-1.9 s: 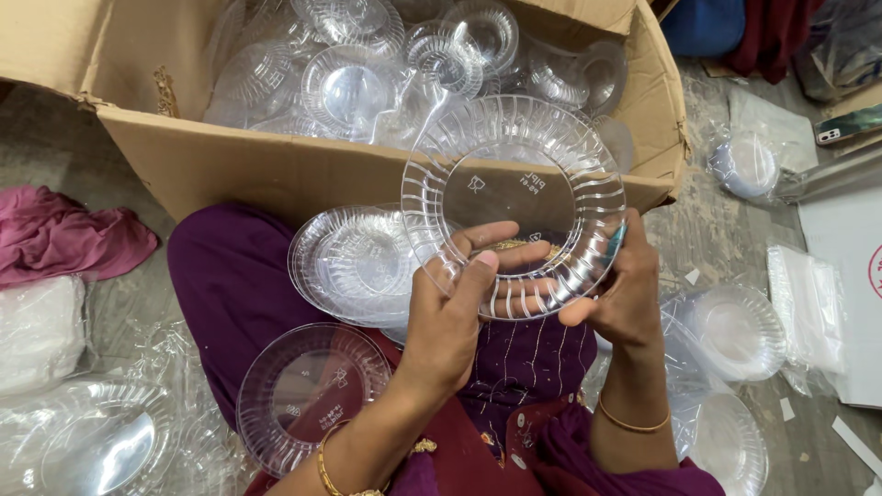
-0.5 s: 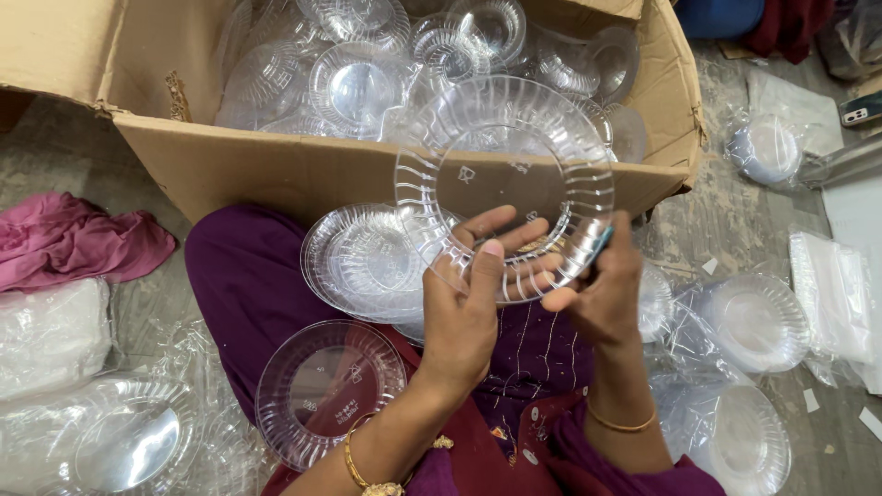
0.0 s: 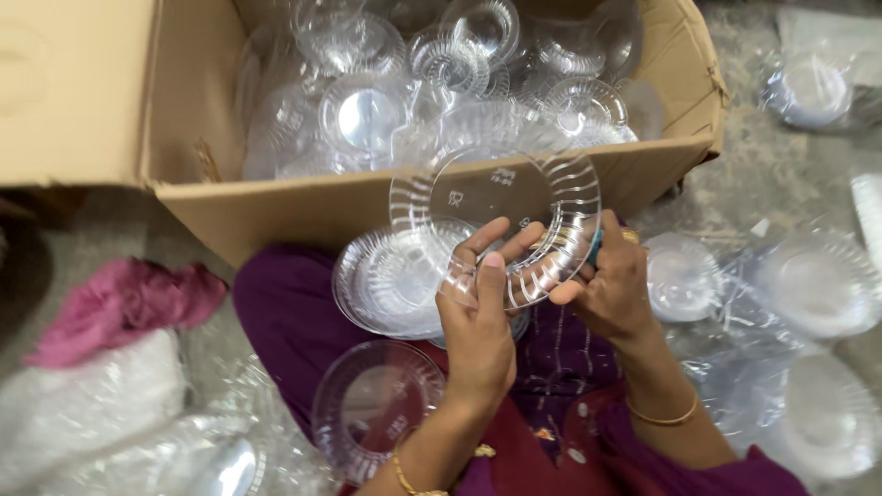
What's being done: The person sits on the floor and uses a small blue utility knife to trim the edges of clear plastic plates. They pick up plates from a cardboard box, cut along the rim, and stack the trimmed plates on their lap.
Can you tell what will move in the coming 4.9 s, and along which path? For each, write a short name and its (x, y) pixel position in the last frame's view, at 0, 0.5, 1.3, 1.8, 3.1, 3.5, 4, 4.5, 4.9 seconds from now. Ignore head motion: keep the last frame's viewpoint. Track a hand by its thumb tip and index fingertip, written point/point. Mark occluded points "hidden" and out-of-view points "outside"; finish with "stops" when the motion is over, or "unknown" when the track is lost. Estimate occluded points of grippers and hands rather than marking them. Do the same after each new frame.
small blue utility knife: (595, 245) (569, 199) (571, 198) (577, 196) (568, 224) (605, 236) (618, 273) (594, 335) (610, 364)
clear ribbed plastic plate: (495, 209) (489, 162) (500, 162) (506, 175) (492, 198) (517, 198) (477, 192) (496, 277) (530, 292)
left hand: (495, 247)/(505, 219) (501, 201)/(500, 174) (510, 187)/(516, 168) (523, 202)/(524, 181) (531, 220)/(522, 195) (554, 247)/(534, 205) (518, 252)/(496, 215) (507, 335)/(491, 296) (533, 360)/(518, 325)
right hand: (556, 285)/(579, 226) (529, 259)/(564, 209) (546, 223)/(565, 202) (545, 247)/(568, 203) (566, 226)/(558, 225) (589, 257)/(590, 233) (595, 280)/(598, 284) (567, 324)/(556, 325) (583, 356)/(580, 361)

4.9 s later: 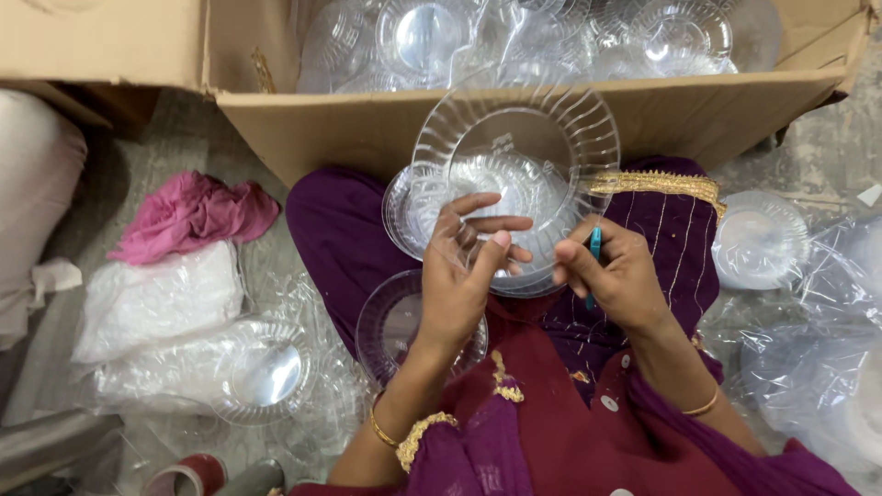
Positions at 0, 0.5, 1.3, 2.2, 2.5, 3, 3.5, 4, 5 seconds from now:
small blue utility knife: (594, 256) (773, 266) (638, 309) (704, 351) (782, 353) (790, 425) (797, 434) (807, 426) (778, 412)
clear ribbed plastic plate: (515, 172) (486, 226) (496, 273) stops
clear ribbed plastic plate: (419, 331) (419, 331) (468, 373) (591, 365) (622, 359) (672, 374) (673, 378) (677, 386) (664, 391)
left hand: (501, 236)/(492, 200) (471, 236)/(408, 193) (397, 319)/(399, 311) (523, 376)/(532, 321) (601, 389)/(601, 332) (663, 401)/(670, 353) (672, 403)/(678, 354) (674, 406)/(678, 354) (667, 413)/(678, 372)
right hand: (564, 244)/(562, 253) (726, 263)/(737, 260) (593, 309)/(601, 284) (655, 320)/(645, 309) (827, 361)/(797, 312) (753, 482)/(775, 419) (744, 464)/(771, 418) (747, 421)/(779, 401) (742, 399)/(763, 401)

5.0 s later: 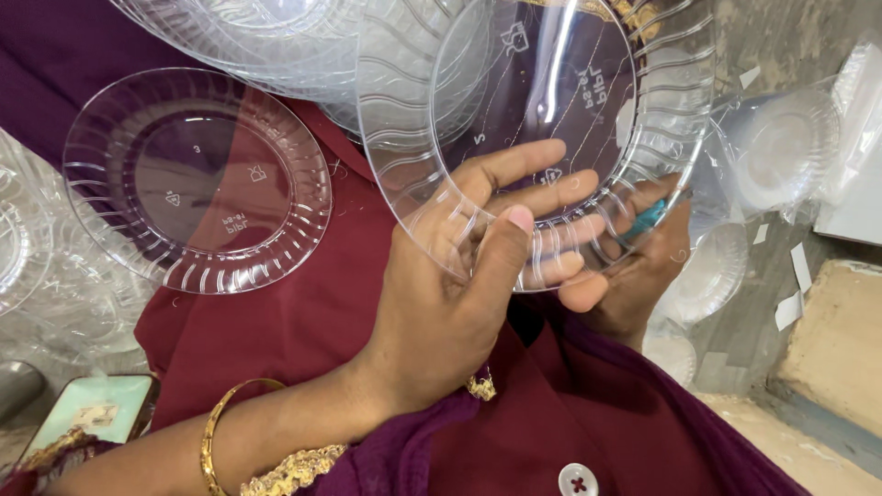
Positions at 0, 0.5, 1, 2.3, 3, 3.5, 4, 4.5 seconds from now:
small blue utility knife: (645, 220) (602, 228) (652, 176) hidden (545, 47) (458, 115) (527, 61) outside
clear ribbed plastic plate: (537, 107) (503, 93) (504, 75) outside outside outside hidden hidden
clear ribbed plastic plate: (197, 180) (197, 180) (197, 180) (197, 180) (197, 180) (284, 98) outside outside
left hand: (517, 209)/(546, 151) (509, 204)/(531, 143) (497, 188)/(525, 135) (482, 145)/(514, 96) (74, 28)/outside outside outside outside
right hand: (613, 201)/(625, 211) (565, 251)/(588, 192) (567, 264)/(617, 151) (563, 231)/(577, 174) (505, 20)/outside (428, 97)/(406, 71) (509, 29)/outside outside

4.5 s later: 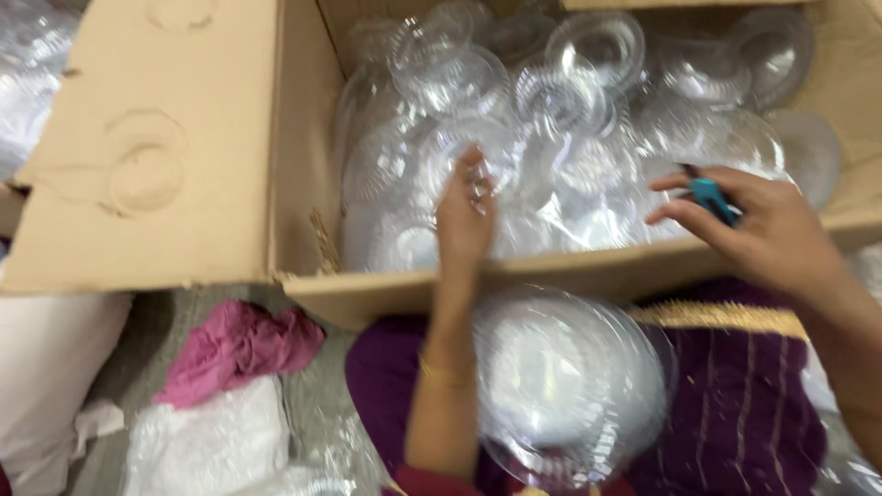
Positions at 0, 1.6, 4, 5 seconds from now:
small blue utility knife: (711, 197) hidden hidden (748, 339)
stack of clear plastic plates: hidden hidden (575, 180) (615, 395)
left hand: (479, 169)/(472, 138) (356, 221)/(341, 208) (517, 205)/(564, 191) (497, 347)/(514, 287)

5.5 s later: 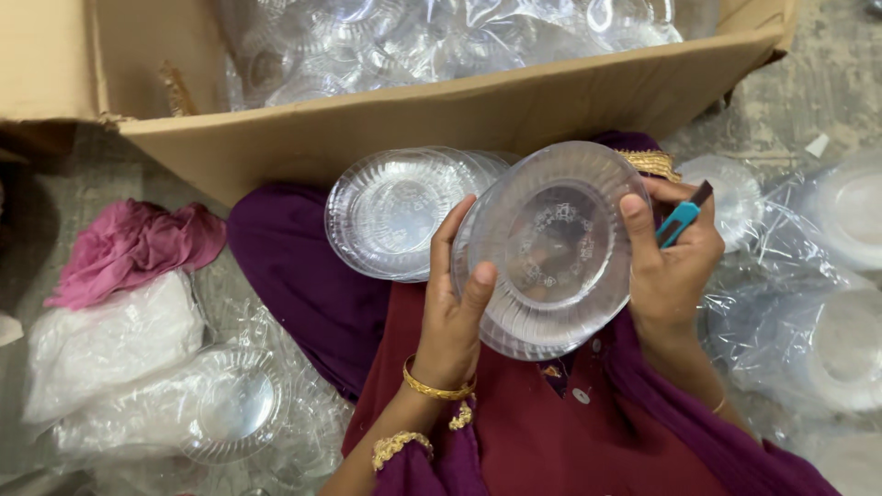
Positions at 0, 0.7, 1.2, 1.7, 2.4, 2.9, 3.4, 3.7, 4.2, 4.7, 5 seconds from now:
small blue utility knife: (679, 220) (684, 215) (692, 223) (695, 228) (679, 325) (685, 309) (681, 317) (710, 299) (674, 302) (659, 309) (691, 280)
stack of clear plastic plates: (549, 251) (342, 278) (360, 363) (383, 340) stops
clear ribbed plastic plate: (554, 248) (579, 172) (564, 197) (556, 223) (550, 246) (567, 247) (567, 251) (577, 254) (562, 252) (566, 233) (559, 240)
left hand: (487, 272)/(466, 204) (281, 287)/(235, 216) (324, 333)/(331, 278) (395, 299)/(370, 259) (530, 294)/(534, 250) (553, 293)/(561, 253) (560, 296)/(564, 250) (568, 291)/(584, 248) (563, 295)/(568, 259) (557, 277)/(563, 241) (553, 298)/(572, 265)
right hand: (632, 197)/(641, 190) (659, 176)/(656, 168) (650, 190)/(653, 184) (641, 197)/(639, 189) (662, 368)/(663, 320) (634, 384)/(673, 307) (638, 372)/(651, 325) (660, 370)/(687, 294) (638, 322)/(649, 299) (605, 342)/(635, 302) (645, 359)/(680, 285)

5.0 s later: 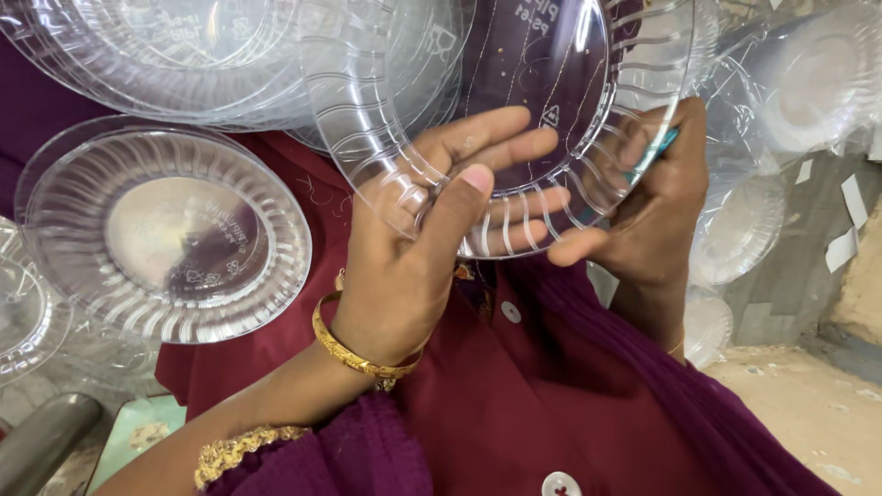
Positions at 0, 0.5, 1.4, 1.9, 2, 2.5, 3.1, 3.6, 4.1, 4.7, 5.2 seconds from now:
small blue utility knife: (653, 152) (615, 169) (621, 144) (603, 159) (600, 160) (594, 144) (536, 101) (530, 39) (485, 63) (494, 91) (497, 81)
clear ribbed plastic plate: (496, 66) (482, 53) (489, 40) (484, 45) (481, 46) (470, 50) outside outside outside outside outside
left hand: (475, 166)/(506, 115) (480, 150)/(500, 91) (479, 138)/(486, 65) (476, 133)/(501, 89) (474, 133)/(499, 90) (461, 135)/(480, 91) (410, 64)/outside (372, 61)/outside (366, 48)/outside outside (97, 115)/(38, 75)
right hand: (576, 253)/(629, 156) (541, 245)/(588, 171) (540, 227)/(602, 142) (526, 231)/(589, 123) (525, 229)/(584, 122) (505, 214)/(571, 119) (463, 154)/(517, 106) (438, 171)/(505, 43) (429, 134)/(467, 50) (463, 93)/(478, 87) (452, 77)/(481, 78)

